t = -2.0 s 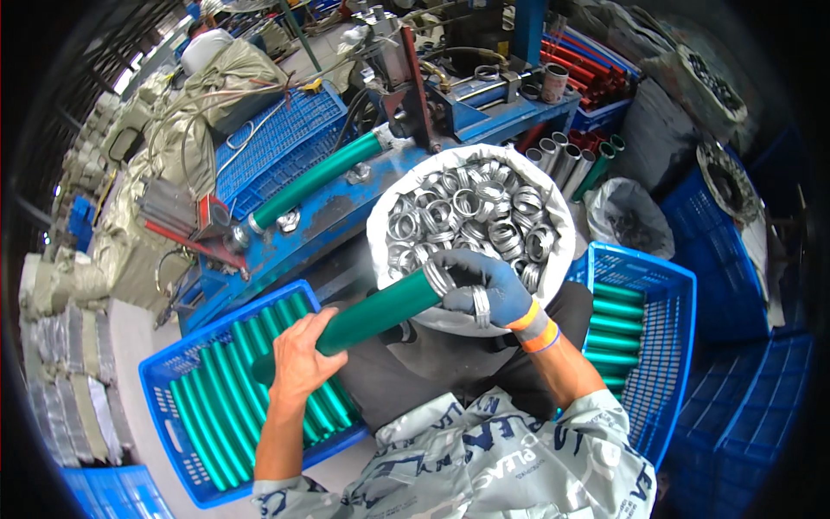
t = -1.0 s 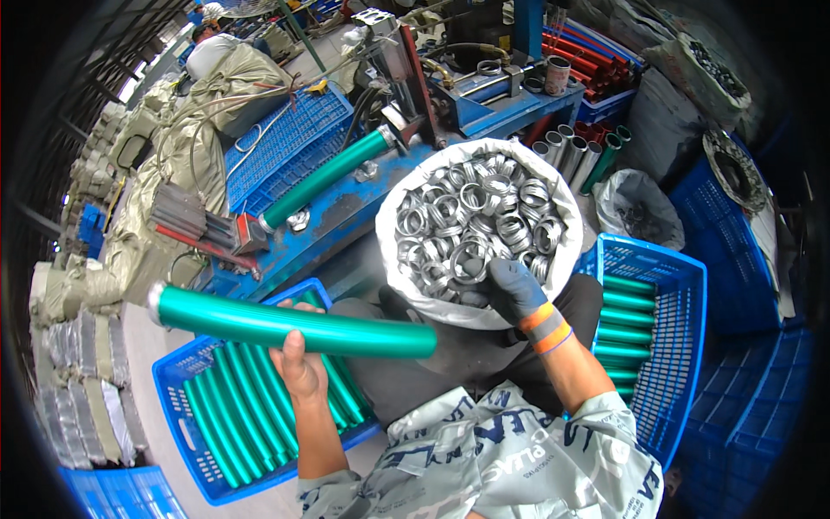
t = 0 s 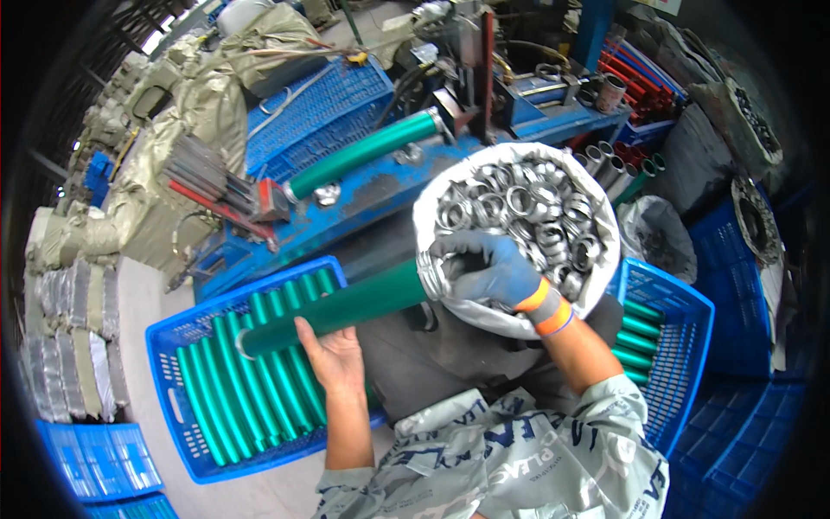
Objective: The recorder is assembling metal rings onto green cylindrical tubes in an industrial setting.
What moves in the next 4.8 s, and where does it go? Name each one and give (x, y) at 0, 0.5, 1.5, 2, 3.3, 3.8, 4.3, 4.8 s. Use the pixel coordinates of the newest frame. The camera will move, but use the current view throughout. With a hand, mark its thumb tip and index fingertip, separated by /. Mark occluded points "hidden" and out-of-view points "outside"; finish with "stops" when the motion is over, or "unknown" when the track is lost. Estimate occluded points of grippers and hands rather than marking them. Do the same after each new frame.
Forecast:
green metal tube: (362, 151) (381, 142) (726, 247) (641, 402) (625, 356) (608, 378) hidden hidden
green metal tube: (340, 309) (310, 289) (363, 157) (367, 150) stops
silver metal ring: (244, 344) (230, 338) (288, 198) hidden (294, 193) stops
silver metal ring: (429, 275) (387, 237) (440, 124) hidden (444, 125) stops
left hand: (295, 323)/(315, 300) (286, 310)/(303, 294) (355, 152)/(363, 162) (335, 147)/(352, 157) (297, 368)/(276, 381) (295, 354)/(262, 345) (295, 355)/(271, 361) (311, 358)/(268, 360)
right hand: (449, 290)/(434, 252) (430, 139)/(423, 104) (690, 315)/(684, 290) (618, 410)/(621, 410) (660, 355)/(662, 360) (604, 380)/(594, 396) (639, 366)/(640, 360) (482, 295)/(476, 256)

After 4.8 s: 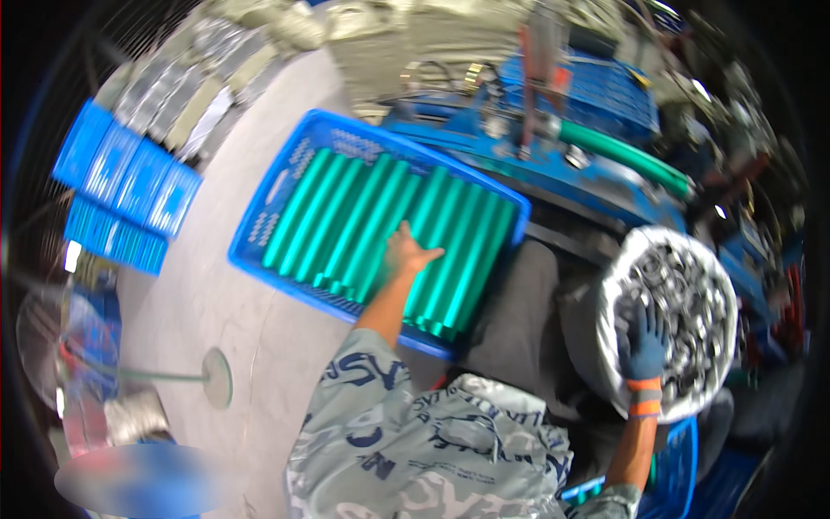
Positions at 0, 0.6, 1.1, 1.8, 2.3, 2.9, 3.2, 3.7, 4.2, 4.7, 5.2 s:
green metal tube: (625, 156) (625, 156) (625, 156) (625, 156) (625, 156) (625, 156) (625, 156) (625, 156) (625, 156) (615, 148) (800, 163)
green metal tube: (412, 247) (484, 204) (593, 314) (571, 314) (568, 320) (531, 235) (562, 276) (564, 281) (544, 255) (521, 213) (611, 187)
silver metal ring: (552, 127) (552, 127) (552, 127) (552, 127) (552, 127) (552, 127) (552, 127) (552, 127) (552, 127) (547, 122) (727, 211)
silver metal ring: (694, 193) (694, 193) (694, 193) (694, 193) (694, 193) (694, 193) (694, 193) (694, 193) (694, 193) (687, 180) (705, 303)
silver metal ring: hidden (665, 346) (663, 365) (655, 363) (659, 367) (507, 101) (476, 204) (469, 218) (453, 197) (424, 193) (528, 133)
silver metal ring: hidden hidden hidden hidden hidden (634, 335) (678, 351) (671, 340) (656, 307) (622, 229) (700, 238)
left hand: (442, 254)/(402, 223) (473, 250)/(457, 215) (566, 318)/(599, 291) (552, 322)/(591, 298) (550, 333)/(588, 306) (577, 301)/(574, 258) (560, 263)/(572, 257) (564, 272)/(574, 260) (543, 244)/(555, 240) (506, 206)/(524, 207) (612, 178)/(609, 176)
right hand: (625, 336)/(648, 305) (653, 350)/(652, 348) (651, 382)/(665, 360) (651, 378)/(669, 344) (648, 365)/(677, 331) (630, 346)/(637, 338) (693, 363)/(688, 329) (654, 341)/(691, 312) (650, 311)/(685, 279) (653, 167)/(668, 141) (760, 231)/(781, 212)

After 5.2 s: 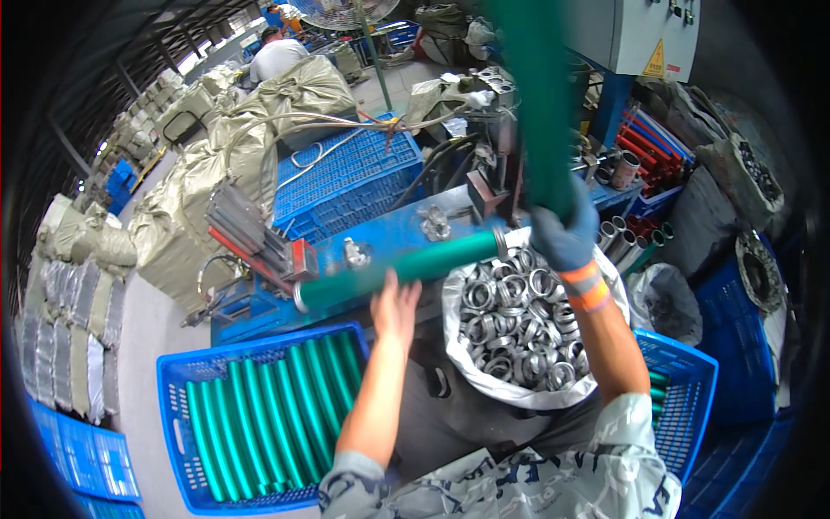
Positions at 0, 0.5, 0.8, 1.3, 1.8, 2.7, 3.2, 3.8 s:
green metal tube: (542, 91) (726, 306) (707, 302) (705, 311) (700, 316) (617, 490) (628, 470) hidden
green metal tube: (399, 269) (386, 228) (387, 218) (379, 229) (387, 228) (387, 220) stops
silver metal ring: (500, 232) (783, 208) (758, 207) (756, 217) (748, 223) (665, 480) hidden hidden
silver metal ring: (538, 281) (632, 387) (625, 388) (617, 393) (617, 403) (568, 492) hidden hidden
silver metal ring: (300, 297) (310, 260) (320, 251) (304, 265) (311, 259) hidden hidden hidden
silver metal ring: (499, 241) (460, 202) (452, 188) (451, 199) (463, 201) hidden hidden hidden
left hand: (385, 276)/(387, 268) (381, 220)/(389, 227) (372, 216)/(388, 220) (380, 220)/(386, 229) (383, 219)/(388, 232) (314, 328)/(316, 332) (343, 403)/(322, 421) (306, 413)/(293, 403)
right hand: (534, 212)/(546, 168) (683, 367)/(683, 328) (669, 365)/(658, 347) (666, 371)/(658, 343) (668, 371)/(664, 350) (604, 484)/(597, 495) (633, 441)/(631, 440) (557, 387)/(569, 384)

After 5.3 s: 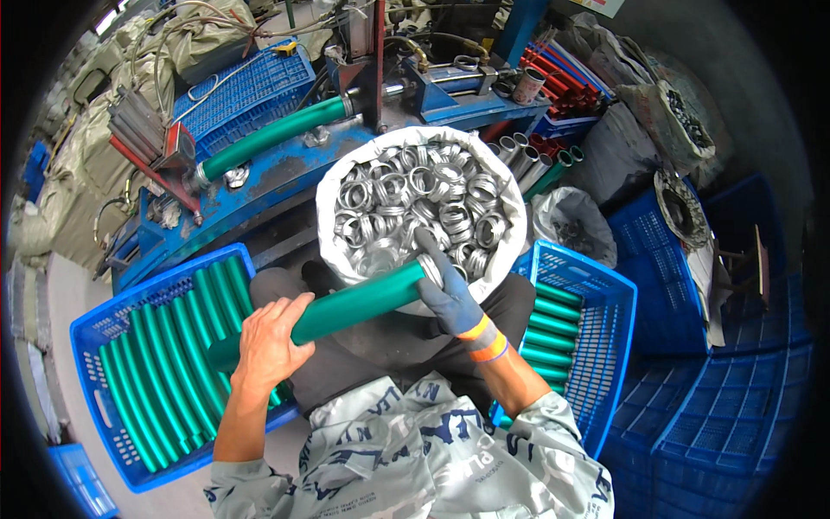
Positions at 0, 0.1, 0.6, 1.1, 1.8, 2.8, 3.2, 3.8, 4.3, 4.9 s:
green metal tube: (272, 132) (272, 132) (272, 132) (272, 132) (272, 132) (272, 132) (264, 146) (499, 39) (616, 196) (642, 327)
green metal tube: (331, 313) (330, 311) (217, 272) (294, 292) (293, 293) (266, 279) (207, 275) (262, 165) (269, 137) (274, 134)
silver metal ring: (201, 173) (201, 173) (201, 173) (201, 173) (201, 173) (201, 173) (188, 171) (348, 71) (655, 51) (723, 281)
silver metal ring: (348, 105) (348, 105) (348, 105) (348, 105) (348, 105) (348, 105) (333, 102) (408, 178) (497, 282) (554, 351)
silver metal ring: (431, 272) (429, 269) (154, 176) (180, 318) (173, 324) (181, 326) (134, 334) (165, 199) (195, 175) (200, 168)
silver metal ring: hidden hidden hidden (432, 257) (419, 263) (349, 236) (289, 216) (374, 138) (350, 109) hidden
left hand: (307, 340)/(310, 296) (308, 339)/(310, 295) (271, 327)/(254, 284) (250, 300)/(264, 280) (252, 302)/(265, 280) (225, 299)/(249, 278) (188, 306)/(204, 286) (254, 174)/(260, 169) (264, 131)/(273, 139) (264, 131)/(272, 137)
right hand: (417, 282)/(419, 236) (417, 278)/(420, 231) (422, 281)/(407, 256) (423, 282)/(425, 245) (421, 284)/(412, 226) (394, 215)/(398, 162) (287, 119)/(280, 90) (422, 99)/(436, 72) (548, 236)/(551, 196) (596, 333)/(610, 323)

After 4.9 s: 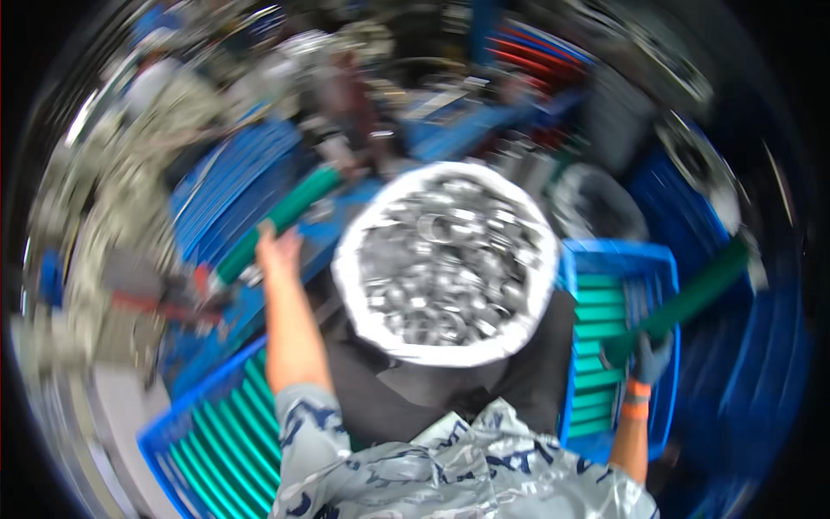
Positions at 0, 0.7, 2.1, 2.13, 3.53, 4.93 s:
green metal tube: (685, 305) (583, 405) hidden hidden hidden hidden
green metal tube: hidden hidden (276, 388) (275, 382) (396, 388) (356, 386)
silver metal ring: (752, 247) (629, 394) hidden hidden hidden hidden
silver metal ring: (607, 354) (534, 409) hidden hidden hidden hidden
silver metal ring: hidden hidden (485, 286) (488, 289) (483, 326) (244, 431)
left hand: (264, 223)/(274, 223) (264, 327)/(267, 332) (308, 412)/(280, 414) (307, 409)/(278, 408) (374, 419)/(364, 388) (326, 403)/(334, 376)
right hand: (642, 331)/(654, 316) (559, 404)/(554, 412) (497, 301)/(489, 285) (497, 306)/(493, 291) (481, 337)/(462, 284) (494, 319)/(450, 286)

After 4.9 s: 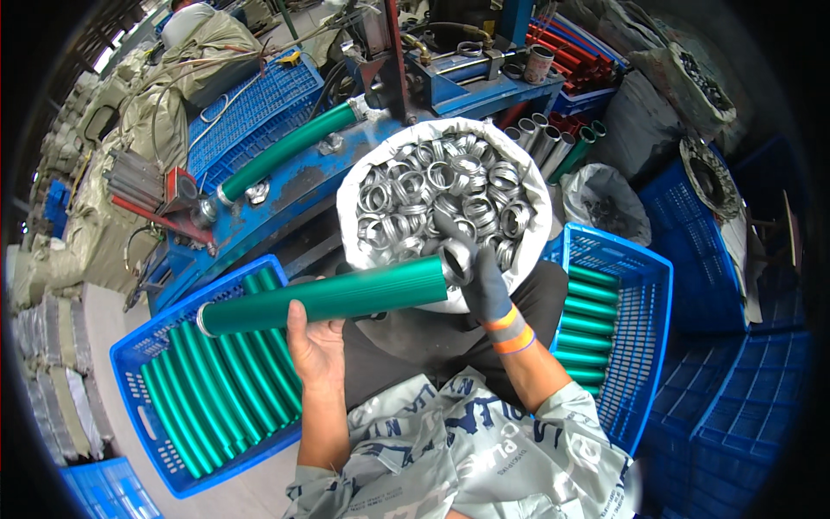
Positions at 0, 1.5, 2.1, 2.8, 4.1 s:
green metal tube: (287, 148) (287, 148) (236, 104) (599, 163) (543, 418)
green metal tube: (324, 298) (246, 272) (234, 285) (280, 147) (298, 156)
silver metal ring: (223, 195) (223, 195) (148, 95) (639, 37) (584, 431)
silver metal ring: (355, 109) (355, 109) (405, 160) (495, 268) (500, 424)
silver metal ring: (205, 319) (192, 339) (173, 345) (217, 200) hidden
silver metal ring: (455, 262) (320, 217) (322, 232) (357, 111) hidden
left hand: (290, 307)/(306, 285) (223, 302)/(245, 277) (228, 307)/(238, 292) (277, 147)/(284, 154) (323, 337)/(314, 339)
right hand: (472, 252)/(438, 220) (339, 139)/(346, 116) (294, 134)/(289, 98) (546, 227)/(549, 190) (521, 405)/(518, 411)

